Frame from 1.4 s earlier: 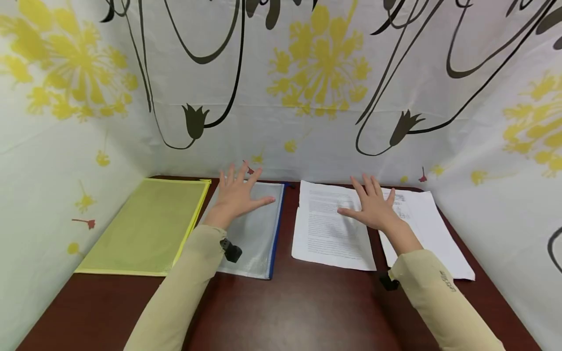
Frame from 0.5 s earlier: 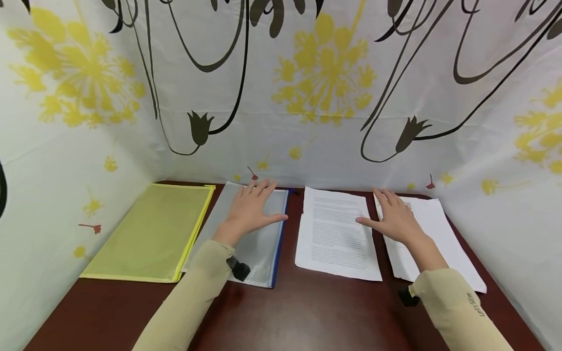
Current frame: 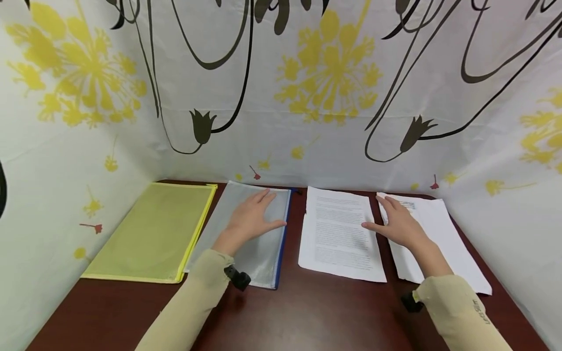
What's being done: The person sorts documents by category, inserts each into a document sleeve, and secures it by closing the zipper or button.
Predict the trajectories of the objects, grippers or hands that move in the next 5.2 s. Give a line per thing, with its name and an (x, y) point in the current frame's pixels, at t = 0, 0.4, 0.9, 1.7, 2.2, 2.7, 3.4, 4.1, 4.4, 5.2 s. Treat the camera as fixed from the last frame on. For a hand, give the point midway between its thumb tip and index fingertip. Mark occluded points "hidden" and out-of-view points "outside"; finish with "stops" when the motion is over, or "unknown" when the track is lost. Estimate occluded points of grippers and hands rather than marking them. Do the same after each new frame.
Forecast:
yellow mesh zipper document sleeve: (154, 230) (154, 230) (154, 230) (154, 230) (154, 230) (154, 230) (153, 227) (152, 224) (153, 224) (165, 219)
white printed text document: (341, 233) (341, 233) (341, 233) (341, 233) (341, 233) (341, 233) (340, 231) (341, 226) (343, 220) (336, 214)
left hand: (285, 208) (266, 205) (232, 200) (215, 222) (212, 226) (201, 229) (196, 231) (195, 226) (197, 224) (206, 218)
right hand: (375, 211) (375, 214) (382, 217) (385, 228) (384, 235) (377, 243) (375, 241) (383, 237) (384, 231) (377, 225)

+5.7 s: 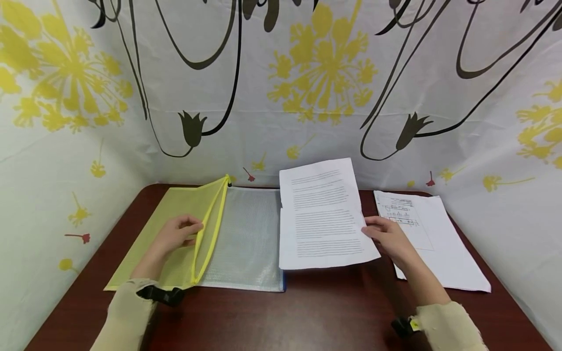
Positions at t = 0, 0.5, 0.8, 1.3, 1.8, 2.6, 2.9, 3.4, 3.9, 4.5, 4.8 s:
yellow mesh zipper document sleeve: (167, 228) (171, 228) (176, 228) (179, 229) (183, 230) (187, 231) stops
white printed text document: (324, 215) (317, 217) (310, 219) (298, 227) (293, 230) (291, 234) (293, 236) (290, 237) (293, 243) (288, 233) (282, 229)
left hand: (209, 226) (215, 227) (217, 228) (222, 230) (228, 231) (233, 231) stops
right hand: (366, 225) (360, 225) (352, 226) (340, 231) (336, 232) (334, 235) (335, 236) (333, 236) (335, 232) (328, 225) (325, 224)

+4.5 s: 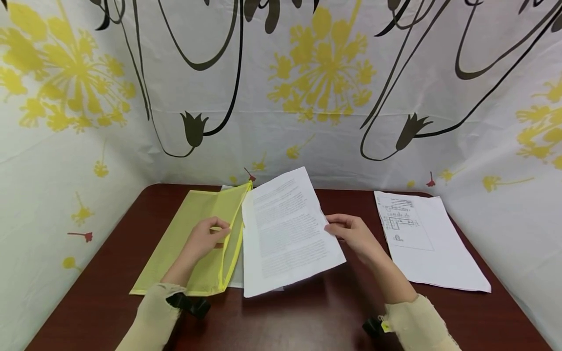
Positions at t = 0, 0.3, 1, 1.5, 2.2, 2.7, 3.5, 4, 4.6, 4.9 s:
yellow mesh zipper document sleeve: (189, 231) (189, 232) (192, 235) (197, 236) (202, 235) (207, 235) (213, 237) stops
white printed text document: (288, 232) (282, 229) (276, 232) (268, 233) (266, 236) (260, 238) (250, 242) (237, 254) (232, 252) (225, 245)
left hand: (235, 230) (235, 231) (240, 232) (245, 232) (250, 233) (254, 233) (260, 233) stops
right hand: (328, 224) (325, 224) (318, 230) (305, 235) (304, 226) (295, 227) (276, 233) (268, 237) (266, 232) (281, 204)

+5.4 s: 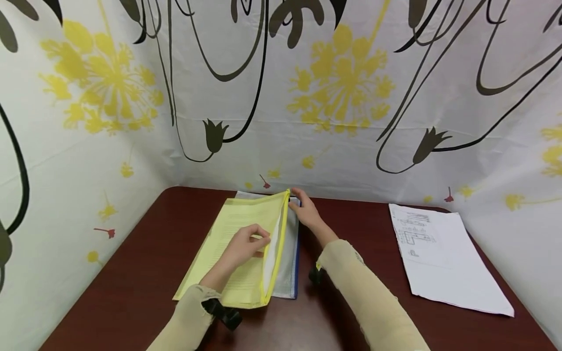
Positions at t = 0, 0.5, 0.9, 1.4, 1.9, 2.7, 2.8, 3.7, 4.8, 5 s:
left hand: (275, 240) (276, 241) (279, 249) (285, 241) (292, 210) (286, 214) (285, 214) unknown
right hand: (296, 195) (298, 199) (307, 202) (309, 211) (308, 215) (304, 213) (303, 214) (302, 222) (302, 230) (302, 231)

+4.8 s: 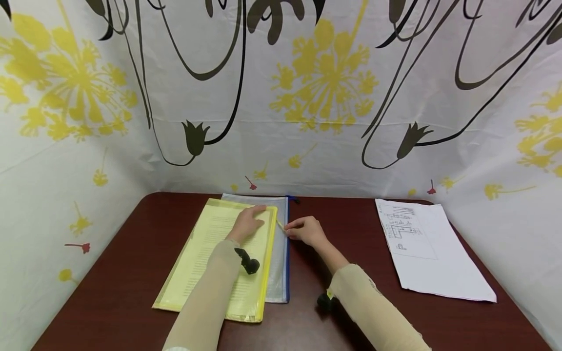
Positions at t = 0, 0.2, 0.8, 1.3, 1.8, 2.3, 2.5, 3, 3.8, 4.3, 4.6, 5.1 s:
right hand: (291, 231) (290, 232) (288, 236) (290, 242) (292, 248) (291, 253) (291, 255) (291, 261) (290, 273) (290, 284) (290, 293) (288, 310)

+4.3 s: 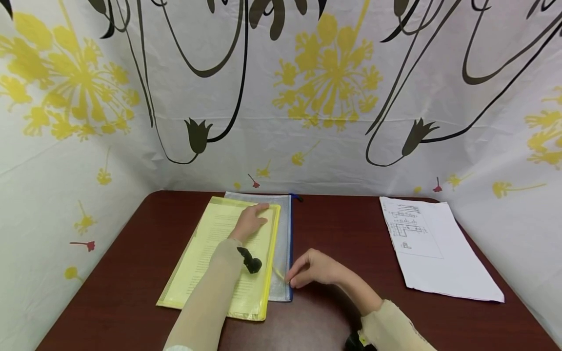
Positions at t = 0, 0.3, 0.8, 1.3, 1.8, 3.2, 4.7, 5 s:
yellow mesh zipper document sleeve: (217, 252) (217, 252) (217, 251) (217, 251) (219, 252) (230, 253) (229, 247) (222, 241)
white printed text document: (219, 252) (219, 252) (219, 252) (219, 252) (219, 252) (219, 252) (232, 249) (225, 242)
right hand: (293, 283) (293, 292) (291, 309) (291, 328) (295, 342) (312, 304) (346, 293) (351, 289)

